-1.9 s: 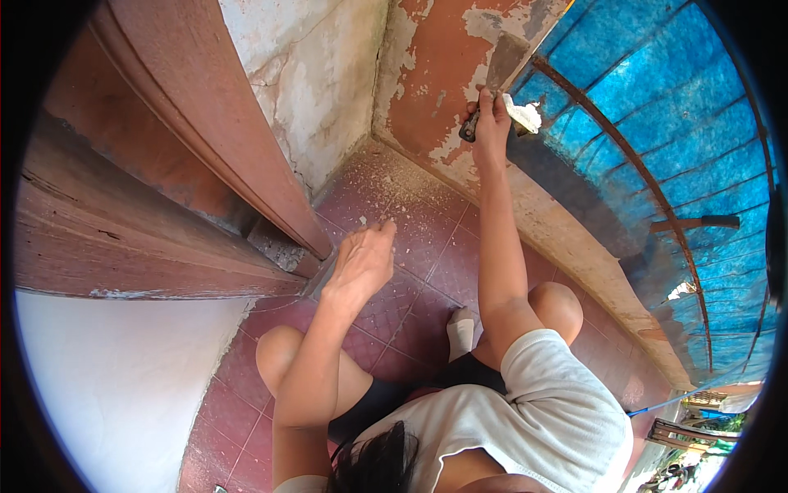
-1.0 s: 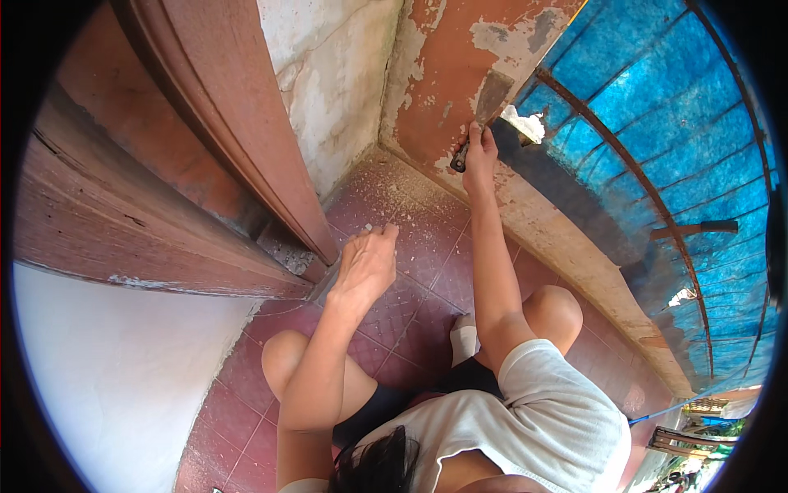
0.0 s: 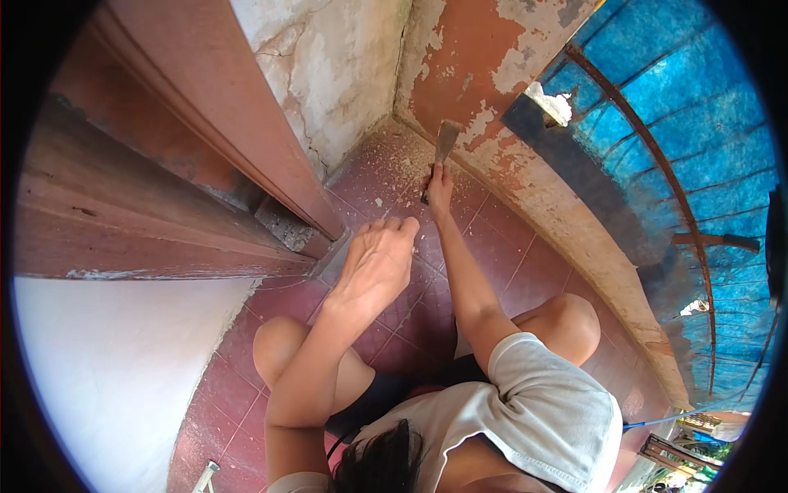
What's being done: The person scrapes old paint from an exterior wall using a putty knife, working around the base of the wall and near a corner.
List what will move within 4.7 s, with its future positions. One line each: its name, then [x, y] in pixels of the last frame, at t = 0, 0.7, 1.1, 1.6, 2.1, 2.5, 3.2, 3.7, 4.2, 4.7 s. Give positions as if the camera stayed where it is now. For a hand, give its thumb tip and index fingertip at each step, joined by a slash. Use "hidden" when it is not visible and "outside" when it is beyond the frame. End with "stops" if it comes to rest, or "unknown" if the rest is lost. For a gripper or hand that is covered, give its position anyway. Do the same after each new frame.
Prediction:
metal putty knife with dark handle: [440, 159] [482, 182] [544, 197] [533, 178] [545, 189] [537, 182] [520, 206] [553, 200] [530, 184] [547, 205]
left hand: [405, 243]/[402, 238] [417, 251]/[413, 246] [272, 287]/[273, 282] [249, 348]/[256, 351] [268, 344]/[268, 342] [269, 342]/[267, 330] [266, 340]/[265, 342] [267, 332]/[264, 339] [274, 330]/[269, 329] [281, 322]/[276, 317]
right hand: [437, 160]/[429, 166] [491, 196]/[487, 185] [546, 216]/[547, 207] [535, 195]/[538, 188] [543, 201]/[547, 194] [535, 200]/[537, 191] [514, 220]/[510, 220] [559, 213]/[563, 207] [538, 201]/[543, 194] [549, 216]/[554, 208]

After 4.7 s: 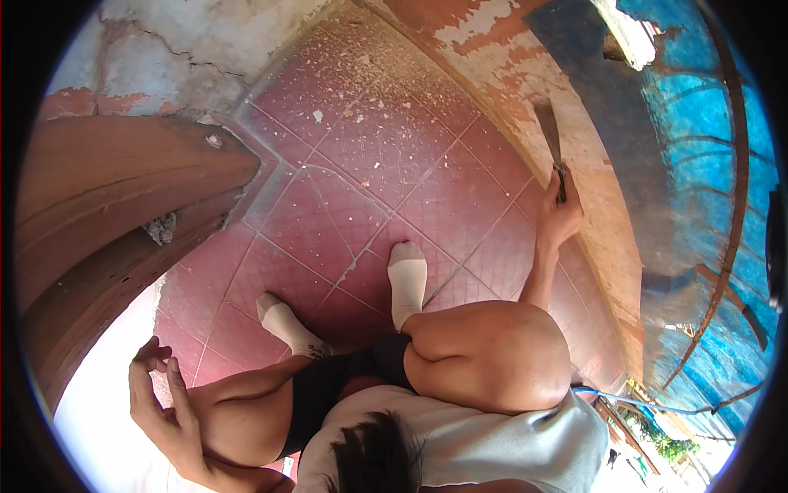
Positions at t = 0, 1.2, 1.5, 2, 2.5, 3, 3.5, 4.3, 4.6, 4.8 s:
metal putty knife with dark handle: [555, 153] [503, 124] [533, 179] [548, 172] [564, 177] [555, 160] [573, 180] [557, 170] [552, 173] [530, 149]
left hand: [162, 361]/[158, 350] [159, 355]/[157, 346] [157, 359]/[152, 346] [162, 344]/[162, 343] [161, 343]/[162, 344] [157, 344]/[157, 347] [164, 338]/[165, 340] [160, 349]/[161, 350] [166, 342]/[165, 342] [159, 344]/[157, 343]
right hand: [555, 168]/[565, 159] [510, 144]/[518, 135] [537, 199]/[541, 184] [551, 192]/[556, 177] [568, 200]/[576, 185] [564, 187]/[572, 173] [575, 203]/[582, 190] [561, 192]/[568, 178] [554, 189]/[563, 175] [535, 171]/[543, 157]

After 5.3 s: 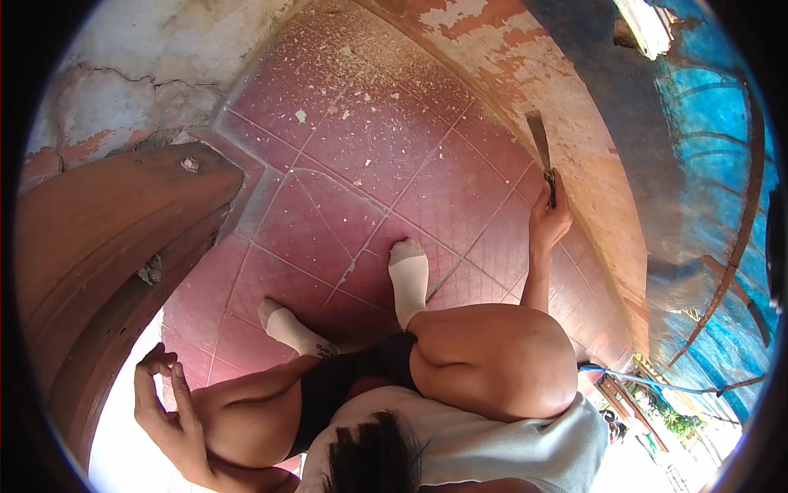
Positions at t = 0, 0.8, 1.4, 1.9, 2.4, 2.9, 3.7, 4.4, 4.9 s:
metal putty knife with dark handle: [545, 160] [537, 155] [505, 108] [498, 118] [529, 156] [525, 159] [502, 138] [603, 178] [604, 185]
left hand: [168, 365]/[166, 365] [166, 365]/[166, 368] [165, 384]/[166, 385] [168, 381]/[167, 380] [167, 384]/[167, 387] [165, 384]/[166, 389] [164, 381]/[163, 385] stops
right hand: [548, 179]/[557, 165] [539, 174]/[549, 161] [513, 134]/[521, 119] [505, 138]/[511, 121] [532, 174]/[540, 160] [529, 174]/[535, 161] [505, 150]/[511, 138] [600, 196]/[597, 195] [599, 199]/[596, 194]

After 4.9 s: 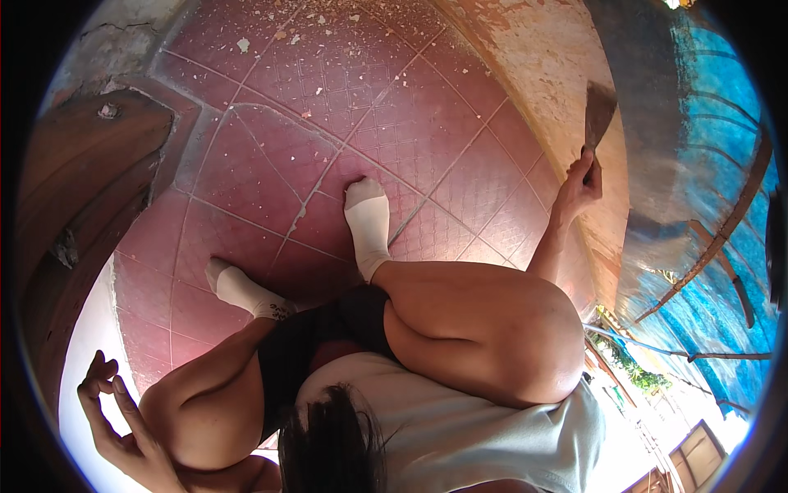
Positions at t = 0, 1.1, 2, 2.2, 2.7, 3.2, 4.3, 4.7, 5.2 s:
metal putty knife with dark handle: [592, 137] [578, 79] [557, 27] [570, 61] [559, 59] [542, 25] [534, 26] [581, 108] [564, 69]
left hand: [109, 374]/[109, 375] [113, 387]/[118, 390] [118, 389]/[117, 383] [122, 393]/[117, 379] [117, 395]/[116, 385] [116, 388]/[115, 382] [120, 395]/[119, 390] [117, 385]/[118, 386] [115, 379]/[117, 377]
right hand: [587, 150]/[583, 145] [575, 105]/[569, 101] [549, 58]/[539, 63] [560, 87]/[556, 84] [554, 86]/[559, 75] [541, 54]/[546, 45] [527, 52]/[535, 41] [575, 132]/[581, 122] [565, 95]/[570, 87]

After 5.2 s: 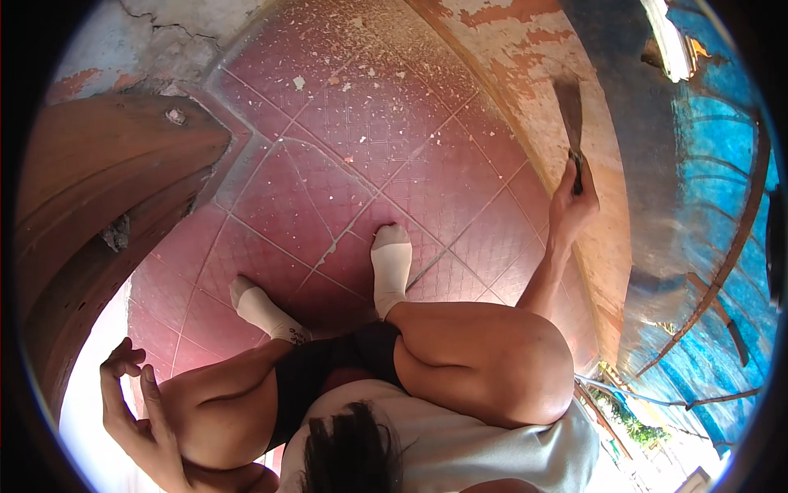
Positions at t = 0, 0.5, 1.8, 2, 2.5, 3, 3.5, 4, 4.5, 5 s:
metal putty knife with dark handle: [574, 137] [570, 125] [569, 124] [581, 151] [578, 139] [583, 147] [535, 175] [524, 142] [533, 149] [524, 157]
left hand: [140, 365]/[140, 364] [142, 365]/[140, 364] [137, 374]/[135, 374] [139, 363]/[139, 367] [138, 380]/[138, 381] [139, 361]/[139, 364] [147, 374]/[146, 378] [138, 365]/[136, 368] [152, 349]/[145, 346] [153, 349]/[148, 346]
right hand: [573, 160]/[578, 153] [571, 150]/[577, 142] [563, 149]/[570, 141] [573, 169]/[579, 162] [569, 162]/[575, 155] [578, 168]/[583, 161] [541, 197]/[545, 178] [521, 161]/[529, 151] [528, 170]/[536, 158] [519, 168]/[522, 161]

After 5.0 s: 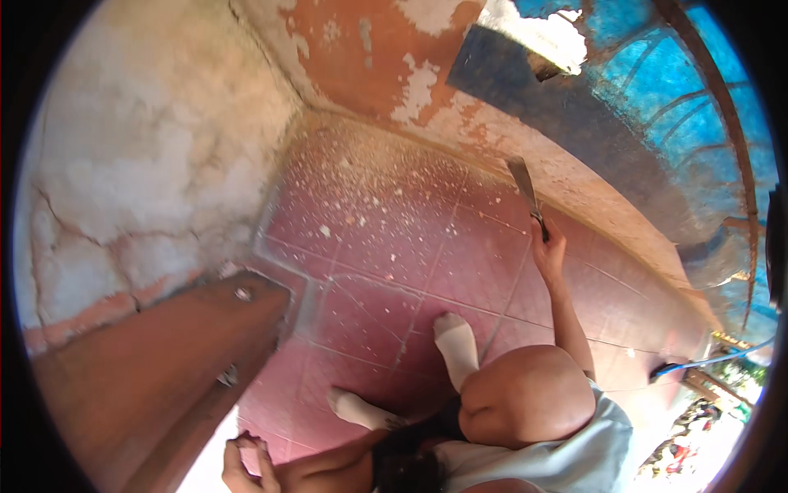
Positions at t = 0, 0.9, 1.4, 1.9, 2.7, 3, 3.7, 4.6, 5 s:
metal putty knife with dark handle: [532, 201] [495, 179] [463, 158] [468, 177] [436, 161] [438, 168] [441, 153] [431, 163] [425, 163]
left hand: [260, 444]/[255, 443] [255, 439]/[249, 440] [250, 439]/[244, 439] [252, 433]/[245, 434] [250, 434]/[244, 436] [251, 435]/[245, 437] [251, 439]/[245, 440] [248, 435]/[243, 437] [246, 434]/[242, 440]
right hand: [532, 214]/[533, 206] [500, 194]/[503, 182] [472, 183]/[473, 171] [467, 189]/[463, 183] [433, 176]/[431, 165] [433, 179]/[432, 167] [437, 168]/[437, 153] [427, 177]/[428, 162] [422, 172]/[420, 160]

